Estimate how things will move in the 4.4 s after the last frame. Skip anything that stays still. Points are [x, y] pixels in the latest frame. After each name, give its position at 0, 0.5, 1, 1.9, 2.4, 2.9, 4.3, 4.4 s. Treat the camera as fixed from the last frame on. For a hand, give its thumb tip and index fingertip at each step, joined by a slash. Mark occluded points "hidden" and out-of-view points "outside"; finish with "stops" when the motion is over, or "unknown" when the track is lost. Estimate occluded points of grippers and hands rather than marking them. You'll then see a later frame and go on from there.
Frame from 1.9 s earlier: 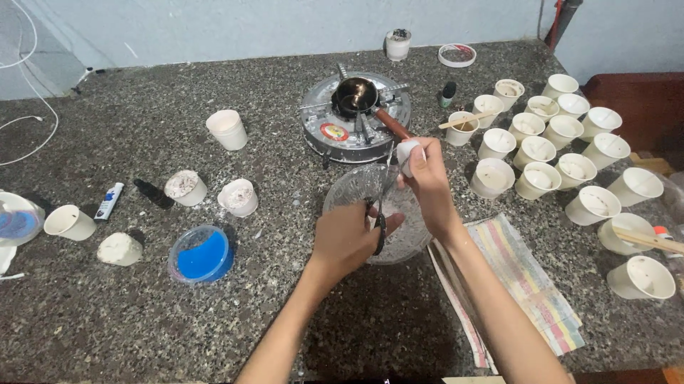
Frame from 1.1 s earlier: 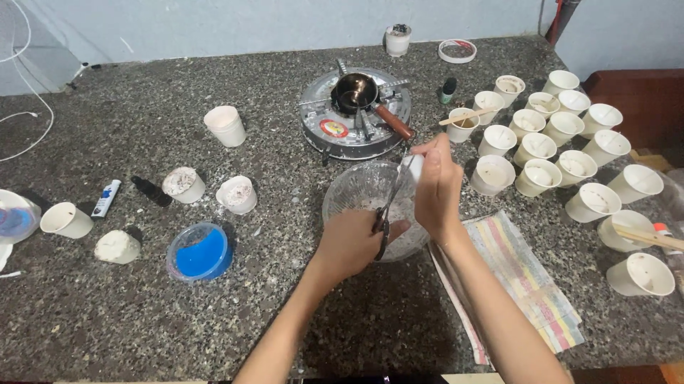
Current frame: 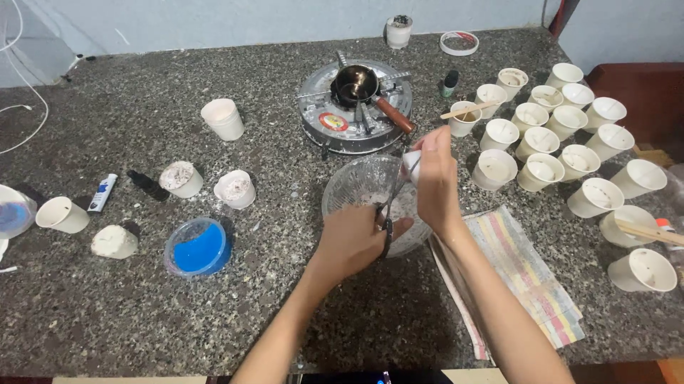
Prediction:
black-handled scissors: [388, 201] [389, 204] [389, 204] [369, 189] [379, 187] [380, 189] [388, 190] [388, 191]
small white wax candle: [413, 165] [418, 164] [414, 164] [427, 154] hidden hidden [416, 160] [414, 162]
left hand: [412, 221]/[380, 231] [411, 216]/[384, 249] [399, 219]/[380, 235] [389, 192]/[378, 227] [398, 203]/[368, 236] [386, 213]/[371, 224] [385, 217]/[364, 214] [385, 219]/[365, 215]
right hand: [428, 138]/[414, 149] [427, 143]/[424, 147] [427, 143]/[419, 146] [430, 142]/[425, 131] unknown

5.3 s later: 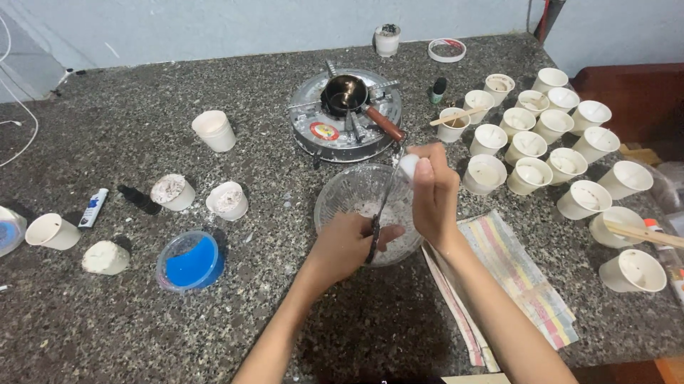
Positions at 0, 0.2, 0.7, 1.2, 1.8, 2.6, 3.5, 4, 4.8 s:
black-handled scissors: [381, 210] [381, 209] [381, 213] [380, 210] [383, 210] [383, 211] [371, 191] [370, 198] [379, 198]
small white wax candle: [409, 169] [404, 168] [407, 167] [399, 166] [403, 167] [411, 166] [412, 160] [413, 151] [401, 161]
left hand: [404, 224]/[379, 258] [398, 225]/[370, 250] [404, 223]/[377, 256] [394, 222]/[368, 249] [390, 222]/[375, 247] [398, 223]/[383, 250] [377, 225]/[361, 220] [387, 220]/[364, 222] [381, 226]/[366, 224]
right hand: [424, 162]/[405, 157] [414, 166]/[402, 160] [422, 165]/[404, 160] [414, 164]/[399, 160] [415, 166]/[405, 160] [420, 160]/[408, 157] [423, 144]/[402, 140] [440, 136]/[398, 146] [404, 166]/[405, 146]

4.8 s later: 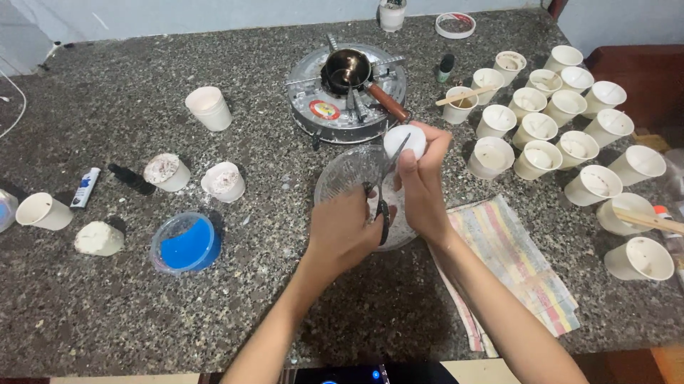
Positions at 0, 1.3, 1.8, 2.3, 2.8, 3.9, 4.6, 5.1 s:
black-handled scissors: [381, 182] [385, 189] [385, 195] [384, 191] [391, 194] stops
small white wax candle: [405, 143] [412, 147] [423, 145] [417, 146] [420, 150] [416, 150] [423, 152] [424, 149]
left hand: [383, 211]/[367, 209] [387, 218]/[376, 207] [389, 212]/[377, 227] [385, 214]/[374, 220] [392, 218]/[380, 227] [394, 223]/[377, 211] [383, 223]/[372, 223] [389, 221]/[371, 218]
right hand: [408, 148]/[410, 127] [418, 145]/[422, 130] [436, 130]/[433, 123] [426, 127]/[416, 127] [439, 136]/[425, 131] [448, 140]/[430, 135] [447, 127]/[422, 141] [472, 128]/[429, 128]

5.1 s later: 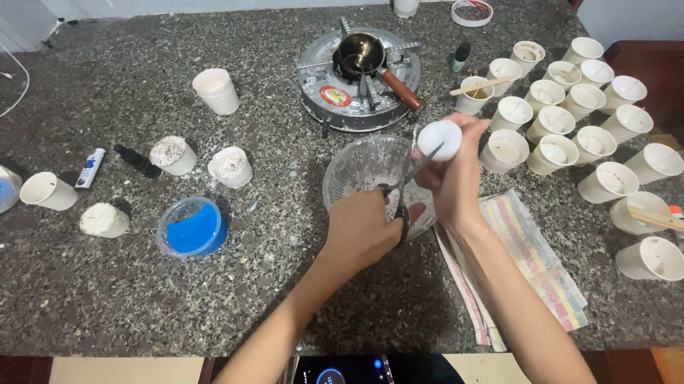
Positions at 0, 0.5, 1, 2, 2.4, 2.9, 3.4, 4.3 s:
small white wax candle: [439, 141] [427, 146] [437, 144] [429, 144] [438, 145] [434, 146] [430, 157] [440, 146]
left hand: [399, 214]/[380, 210] [399, 220]/[377, 201] [394, 216]/[373, 215] [396, 214]/[372, 202] [391, 208]/[375, 217] [400, 206]/[385, 208] [394, 218]/[370, 203] [393, 204]/[370, 222]
right hand: [491, 120]/[445, 119] [473, 127]/[437, 127] [460, 120]/[436, 135] [445, 117]/[416, 143] [442, 123]/[433, 143] [435, 126]/[413, 127] [427, 128]/[433, 143] [467, 106]/[420, 135]

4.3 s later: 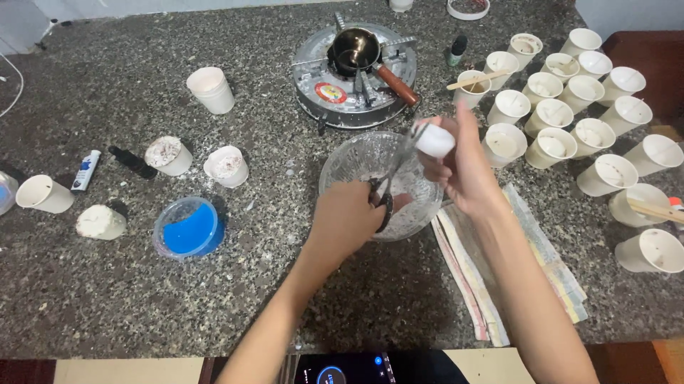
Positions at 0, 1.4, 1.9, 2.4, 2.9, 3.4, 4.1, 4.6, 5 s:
black-handled scissors: [390, 176] [339, 170] [390, 158] [397, 163] [396, 166] [404, 173] [406, 173] [405, 181] [405, 181]
small white wax candle: [435, 141] [421, 107] [440, 141] [432, 138] [436, 139] [435, 140] [442, 140] stops
left hand: [389, 201]/[366, 219] [337, 181]/[349, 213] [391, 175]/[371, 141] [397, 205]/[368, 175] [385, 197]/[370, 189] [403, 206]/[380, 185] [423, 197]/[393, 200] [411, 201]/[394, 215] [421, 199]/[400, 220]
right hand: [460, 99]/[415, 130] [431, 88]/[404, 97] [464, 110]/[423, 129] [449, 105]/[426, 140] [455, 118]/[429, 126] [457, 120]/[437, 128] [461, 119]/[431, 126] [447, 124]/[431, 129] [457, 119]/[442, 116]

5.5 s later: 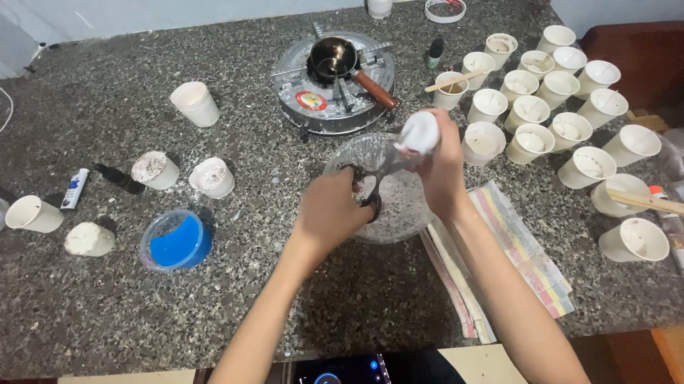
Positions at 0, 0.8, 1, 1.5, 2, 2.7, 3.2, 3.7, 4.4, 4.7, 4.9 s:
left hand: [375, 204]/[354, 192] [376, 196]/[372, 177] [371, 192]/[366, 180] [379, 202]/[365, 187] [383, 199]/[380, 192] [375, 205]/[368, 196] [391, 197]/[379, 194] [377, 204]/[370, 202] [386, 205]/[377, 202] [386, 204]/[377, 207] [382, 213]/[372, 210]
right hand: [441, 110]/[414, 117] [444, 108]/[419, 122] [452, 103]/[421, 121] [446, 112]/[424, 115] [440, 114]/[420, 110] [431, 122]/[421, 120] [437, 119]/[420, 117] [447, 121]/[435, 118] [438, 127]/[436, 117] stops

